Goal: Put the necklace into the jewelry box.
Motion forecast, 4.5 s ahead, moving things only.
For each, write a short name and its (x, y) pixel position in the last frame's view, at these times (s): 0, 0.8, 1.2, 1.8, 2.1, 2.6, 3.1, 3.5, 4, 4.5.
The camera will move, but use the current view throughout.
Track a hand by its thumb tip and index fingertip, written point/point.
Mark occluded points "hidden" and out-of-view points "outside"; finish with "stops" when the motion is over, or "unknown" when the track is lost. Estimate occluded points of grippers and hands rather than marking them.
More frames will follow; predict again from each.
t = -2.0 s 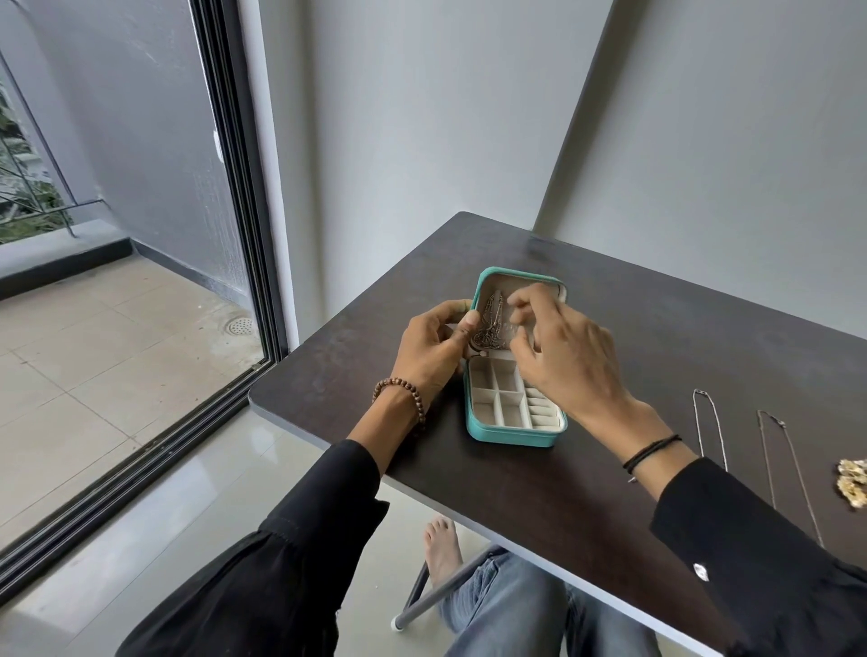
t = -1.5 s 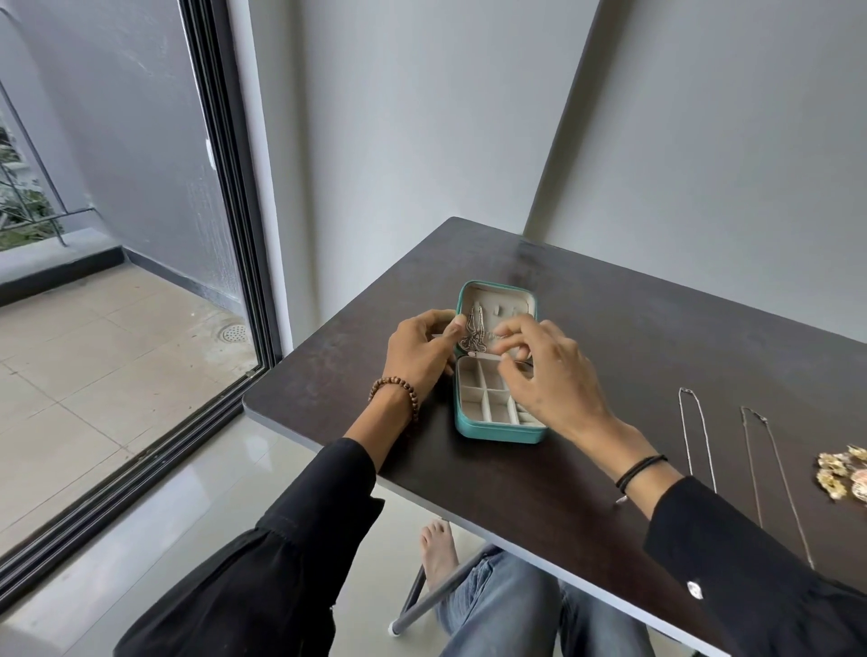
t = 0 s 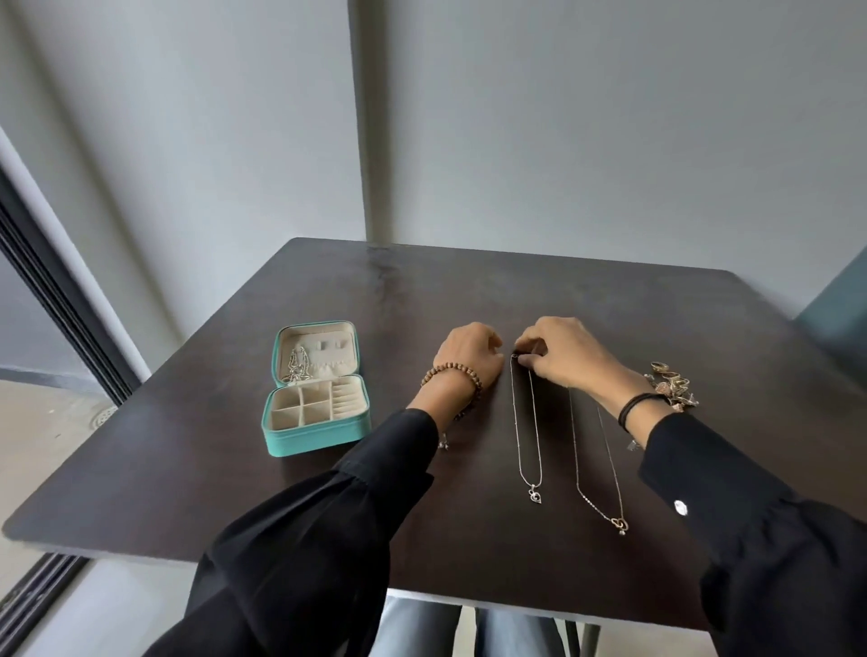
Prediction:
silver pendant necklace: (527, 431) (529, 439) (522, 427) (510, 354) (478, 337) (463, 367) (452, 385) (476, 370) (476, 376) (501, 383)
left hand: (494, 354)/(497, 347) (508, 355)/(499, 360) (517, 333)/(516, 355) (504, 251)/(520, 249) (465, 236)/(475, 211) (460, 277)/(470, 264) (460, 283)/(490, 347) (444, 289)/(479, 327) (439, 272)/(470, 297) (477, 305)/(495, 368)
right hand: (520, 358)/(516, 348) (525, 348)/(520, 346) (530, 324)/(527, 316) (498, 355)/(502, 344) (489, 367)/(493, 362) (481, 329)/(477, 328) (491, 312)/(480, 327) (503, 299)/(514, 310) (490, 317)/(475, 350) (529, 276)/(550, 332)

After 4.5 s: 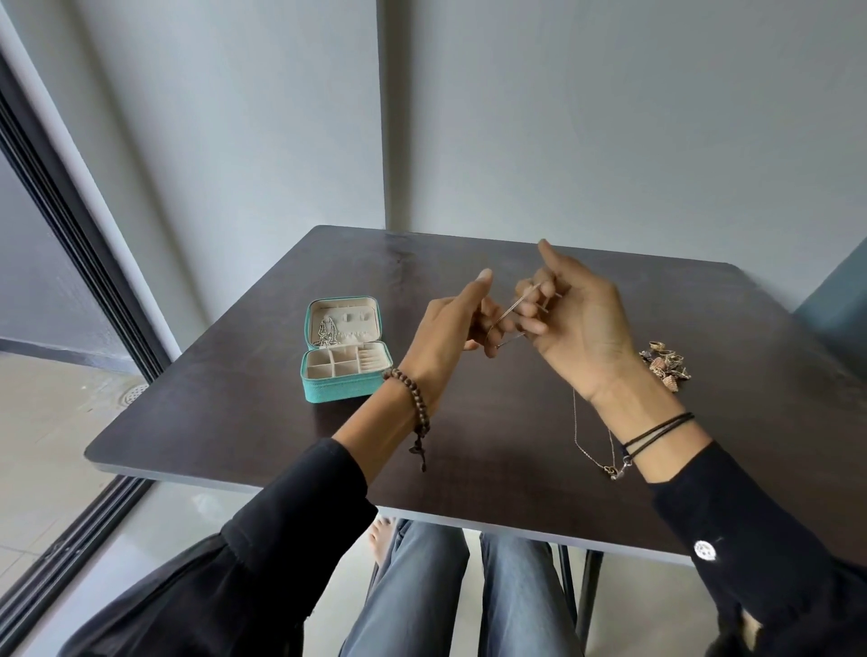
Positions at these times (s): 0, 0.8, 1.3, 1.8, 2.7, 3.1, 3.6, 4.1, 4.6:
silver pendant necklace: (511, 320) (490, 336) (475, 320) (419, 300) (340, 302) (330, 309) (331, 316) (332, 314) (337, 313)
left hand: (492, 272)/(505, 327) (471, 270)/(487, 320) (464, 280)/(465, 320) (418, 261)/(419, 288) (309, 318)/(295, 314) (314, 316)/(300, 309) (308, 316)/(304, 302) (305, 316)/(299, 296) (305, 316)/(299, 295)
right hand: (537, 247)/(554, 294) (497, 301)/(484, 320) (498, 278)/(500, 297) (445, 264)/(439, 277) (345, 254)/(345, 269) (334, 266)/(338, 284) (335, 280)/(337, 294) (338, 287)/(341, 289) (363, 290)/(360, 297)

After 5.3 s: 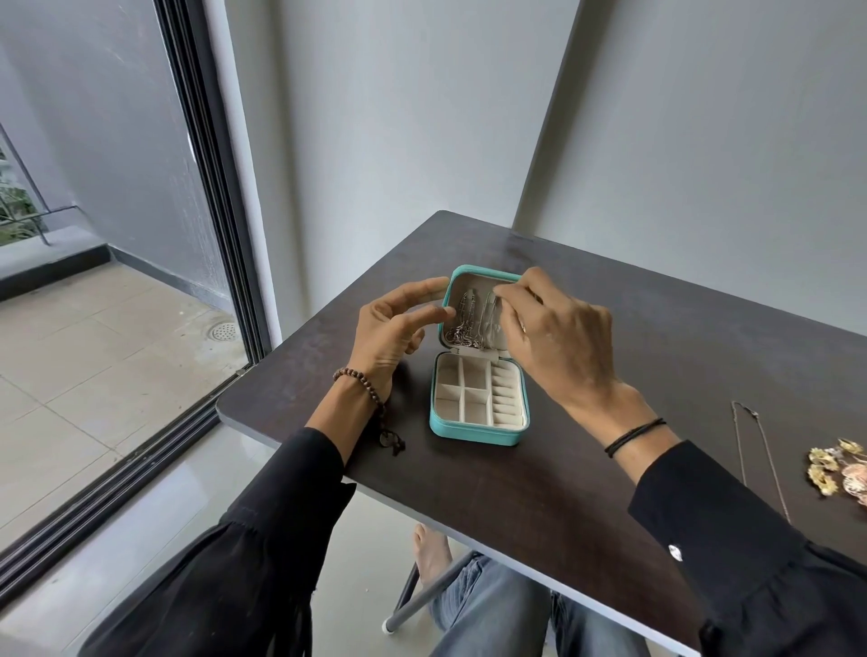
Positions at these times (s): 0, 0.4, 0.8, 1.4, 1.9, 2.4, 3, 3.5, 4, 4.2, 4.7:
teal jewelry box: (480, 360) (478, 361) (477, 360) (479, 360) (479, 360) (484, 365) (535, 368) stops
gold pendant necklace: (757, 458) (757, 458) (757, 458) (757, 458) (757, 458) (757, 458) (757, 458) (757, 458) (757, 458) outside outside
left hand: (450, 314)/(446, 285) (449, 315)/(447, 286) (448, 314)/(446, 284) (450, 313)/(446, 284) (448, 314)/(444, 287) (448, 317)/(439, 299) (562, 324)/(567, 305) (712, 391)/(718, 389) (766, 408)/(726, 403) (762, 408)/(733, 406) (732, 417)/(702, 396)
right hand: (515, 298)/(507, 296) (510, 308)/(500, 291) (501, 322)/(497, 288) (502, 312)/(500, 288) (496, 319)/(503, 296) (508, 368)/(507, 366) (575, 355)/(580, 353) (727, 399)/(735, 389) (757, 408)/(747, 404) (756, 410)/(749, 409) (767, 434)/(763, 406)

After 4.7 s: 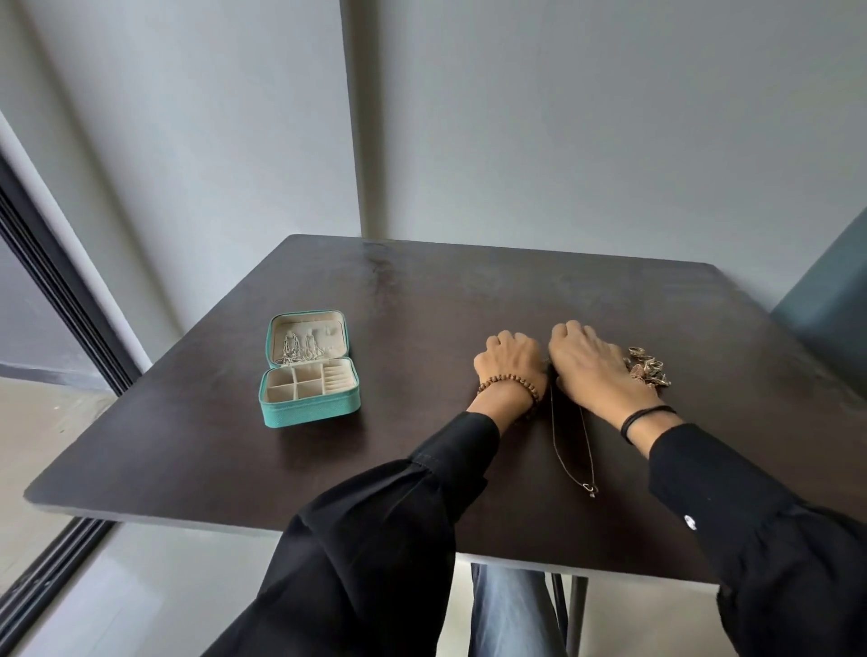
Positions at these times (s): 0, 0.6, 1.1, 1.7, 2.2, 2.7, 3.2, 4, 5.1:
gold pendant necklace: (572, 433) (533, 432) (506, 369) (462, 303) (466, 337) (472, 343) (472, 350) (466, 336) (475, 366)
left hand: (539, 357)/(520, 346) (514, 322)/(508, 347) (493, 234)/(511, 262) (450, 190)/(466, 180) (449, 233)/(459, 229) (462, 249)/(483, 315) (454, 242)/(488, 287) (434, 258)/(448, 301) (457, 310)/(462, 337)
right hand: (570, 362)/(565, 341) (528, 311)/(525, 311) (508, 318)/(511, 311) (482, 350)/(488, 343) (471, 300)/(477, 292) (482, 280)/(487, 271) (486, 279)/(481, 292) (486, 300)/(481, 323) (491, 315)/(495, 347)

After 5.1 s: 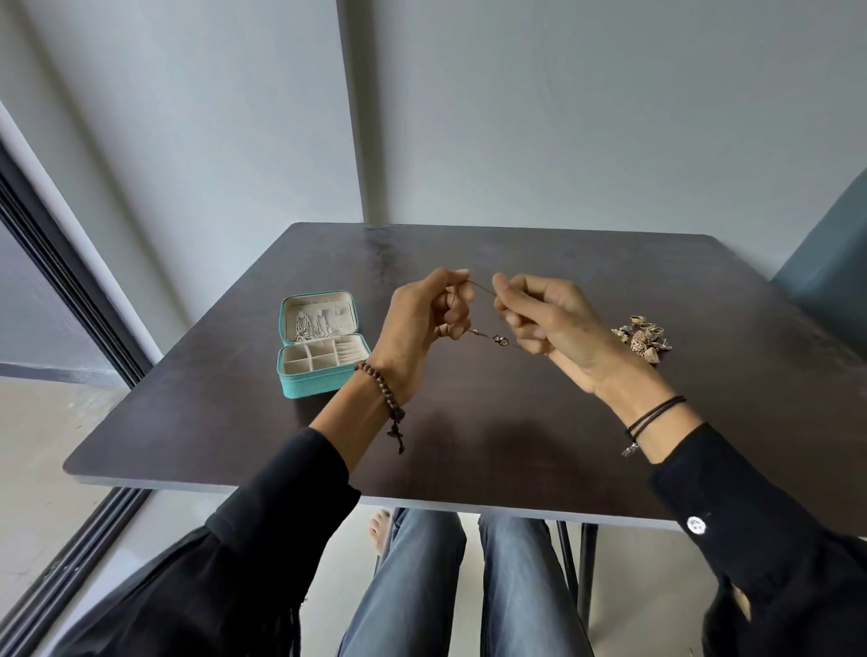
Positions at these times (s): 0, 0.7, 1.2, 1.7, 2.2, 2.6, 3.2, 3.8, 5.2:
teal jewelry box: (322, 345) (322, 345) (322, 345) (322, 345) (299, 343) (292, 346) (295, 346) (298, 344) (313, 344)
gold pendant necklace: (484, 314) (453, 311) (392, 284) (347, 294) (334, 308) (341, 307) (346, 302) (343, 306) (340, 319)
left hand: (462, 277)/(469, 302) (450, 271)/(444, 311) (362, 249)/(382, 284) (279, 307)/(273, 311) (289, 314)/(276, 317) (285, 311)/(272, 304) stops
right hand: (496, 280)/(500, 311) (474, 263)/(463, 278) (392, 228)/(386, 245) (339, 236)/(332, 247) (327, 259)/(319, 270) (335, 256)/(326, 274) (337, 268)/(339, 277) (335, 277)/(339, 276) (333, 297)/(348, 299)

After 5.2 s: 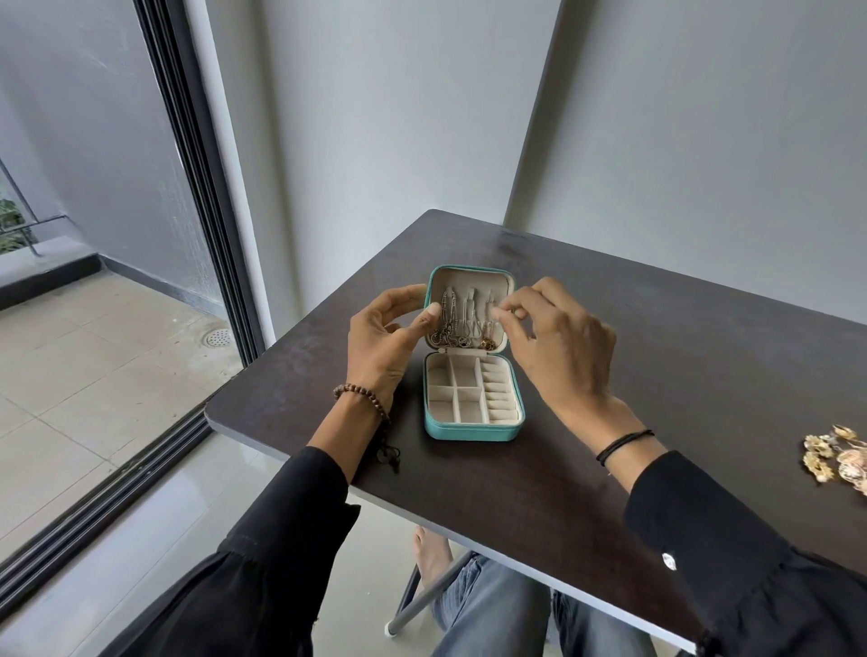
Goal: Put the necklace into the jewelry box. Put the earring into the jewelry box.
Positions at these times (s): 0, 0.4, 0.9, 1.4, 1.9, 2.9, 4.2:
left hand: (440, 307)/(427, 292) (444, 309)/(434, 301) (460, 329)/(455, 307) (653, 357)/(652, 356) (841, 485)/(845, 444) (819, 468)/(807, 429) (791, 450)/(792, 433)
right hand: (498, 308)/(512, 314) (495, 343)/(507, 350) (506, 349)/(509, 354) (661, 374)/(665, 375) (847, 479)/outside outside (853, 458)/(840, 440)

